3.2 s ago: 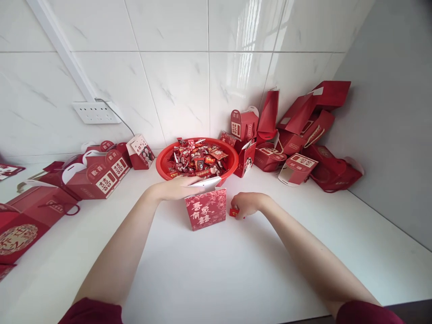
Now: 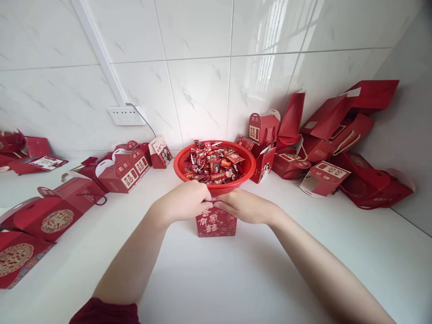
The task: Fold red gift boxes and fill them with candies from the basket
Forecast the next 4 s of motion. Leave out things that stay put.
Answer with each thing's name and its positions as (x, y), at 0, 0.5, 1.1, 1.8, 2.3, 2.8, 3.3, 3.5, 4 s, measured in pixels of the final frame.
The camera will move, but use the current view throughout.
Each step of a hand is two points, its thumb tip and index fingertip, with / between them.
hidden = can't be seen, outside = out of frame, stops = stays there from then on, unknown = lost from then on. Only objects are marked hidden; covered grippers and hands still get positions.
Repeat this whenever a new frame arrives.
red floral gift box: (217, 221) (177, 186) (152, 164) (154, 163) (151, 160) stops
red gift box with wedding couple picture: (264, 164) (264, 164) (264, 164) (264, 164) (264, 164) (264, 164) (263, 163) (265, 163) (251, 218)
right hand: (217, 203)/(216, 211) (200, 224)/(189, 216) (200, 225)/(190, 225) (201, 225)/(191, 227) (219, 212)/(214, 212) (272, 161)/(267, 150) (269, 165)/(263, 151) (275, 157)/(270, 154) (253, 178)/(251, 175)

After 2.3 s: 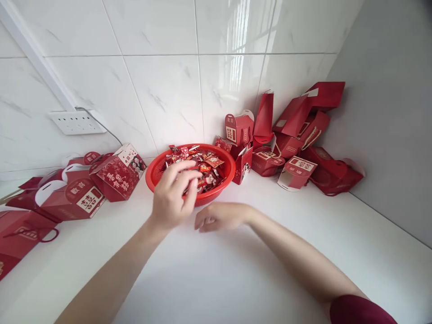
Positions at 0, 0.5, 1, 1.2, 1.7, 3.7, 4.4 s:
red gift box with wedding couple picture: (243, 164) (243, 164) (243, 167) (245, 168) (236, 239) (206, 238) (205, 228)
left hand: (195, 185)/(202, 178) (238, 231)/(244, 215) (238, 232)/(243, 216) (237, 232)/(242, 216) (219, 202)/(227, 203) (186, 221)/(178, 232) (193, 212)/(179, 228)
right hand: (202, 230)/(197, 232) (251, 165)/(246, 153) (249, 169)/(241, 154) (253, 160)/(249, 158) (233, 191)/(231, 188) (225, 206)/(241, 212) (198, 187)/(194, 191)

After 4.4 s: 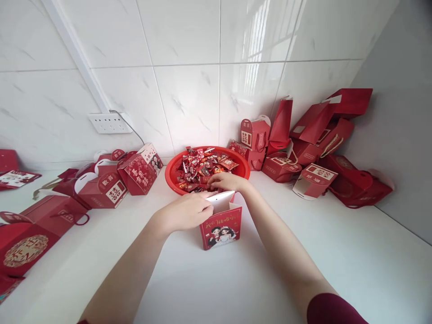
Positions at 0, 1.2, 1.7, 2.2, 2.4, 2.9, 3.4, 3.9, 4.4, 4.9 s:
red gift box with wedding couple picture: (221, 223) (217, 209) (217, 209) (217, 209) (219, 209) (219, 216) stops
red, white and black wrapped candy: hidden hidden hidden (233, 155) (252, 148) (227, 197) hidden hidden hidden hidden
red and gold wrapped candy: hidden hidden hidden hidden hidden hidden hidden (220, 173) (221, 164) (218, 200)
right hand: (213, 185)/(209, 189) (212, 180)/(205, 173) (212, 170)/(213, 163) (233, 154)/(229, 150) (252, 154)/(243, 145) (236, 196)/(227, 199) (238, 164)/(227, 169) (219, 183)/(217, 178) (226, 162)/(222, 167) (223, 189)/(220, 194)

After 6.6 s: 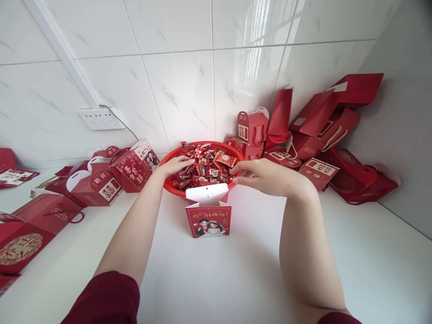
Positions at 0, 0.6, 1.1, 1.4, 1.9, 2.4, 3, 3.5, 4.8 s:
red gift box with wedding couple picture: (209, 214) (211, 221) (217, 231) (218, 238) (226, 252) (226, 250) (229, 250) (214, 231) (214, 231)
small red wrapped candy: hidden (188, 159) (205, 193) hidden hidden hidden hidden hidden hidden
right hand: (234, 179)/(232, 180) (228, 195)/(226, 203) (233, 205)/(231, 213) (234, 210)/(232, 220) (234, 226)/(236, 229) (233, 221)/(233, 225) (228, 184)/(225, 188) (199, 188)/(209, 196) (189, 197)/(191, 196)

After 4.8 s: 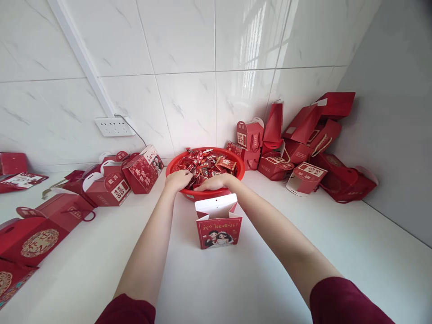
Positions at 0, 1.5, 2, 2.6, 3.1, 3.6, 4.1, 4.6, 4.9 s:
red gift box with wedding couple picture: (219, 224) (219, 224) (219, 224) (219, 224) (219, 224) (219, 222) (227, 234) (224, 207) (225, 214)
small dark red wrapped candy: hidden hidden hidden (192, 170) (205, 172) hidden hidden hidden hidden
red 520 candy packet: hidden hidden hidden (207, 181) (222, 165) (237, 181) (240, 192) (252, 154) (251, 174)
left hand: (192, 174)/(192, 178) (193, 174)/(194, 174) (193, 175)/(198, 168) (193, 172)/(191, 172) (207, 173)/(206, 175) (209, 203)/(218, 207) (221, 240)/(233, 235) (216, 205)/(228, 199) (215, 219)/(235, 202)
right hand: (196, 194)/(197, 195) (207, 185)/(211, 192) (206, 185)/(211, 192) (207, 181)/(208, 185) (218, 169)/(219, 170) (240, 185)/(235, 178) (247, 196)/(237, 190) (255, 171)/(256, 158) (249, 186)/(247, 176)

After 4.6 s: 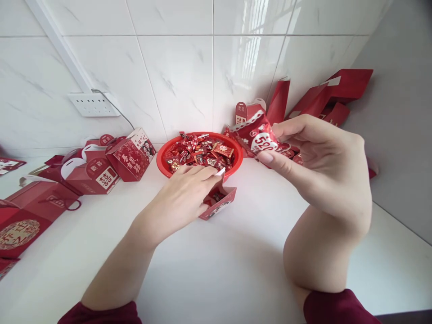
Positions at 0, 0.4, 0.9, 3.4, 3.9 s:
red gift box with wedding couple picture: (218, 198) (219, 205) (219, 211) hidden (110, 184)
red 520 candy packet: (257, 137) (252, 163) (223, 194) hidden hidden
left hand: (209, 197)/(222, 190) (208, 212)/(231, 193) (214, 213)/(225, 205) unknown
right hand: (259, 160)/(261, 142) (250, 178)/(247, 166) (231, 198)/(224, 197) (272, 186)/(263, 176) (292, 180)/(282, 173)

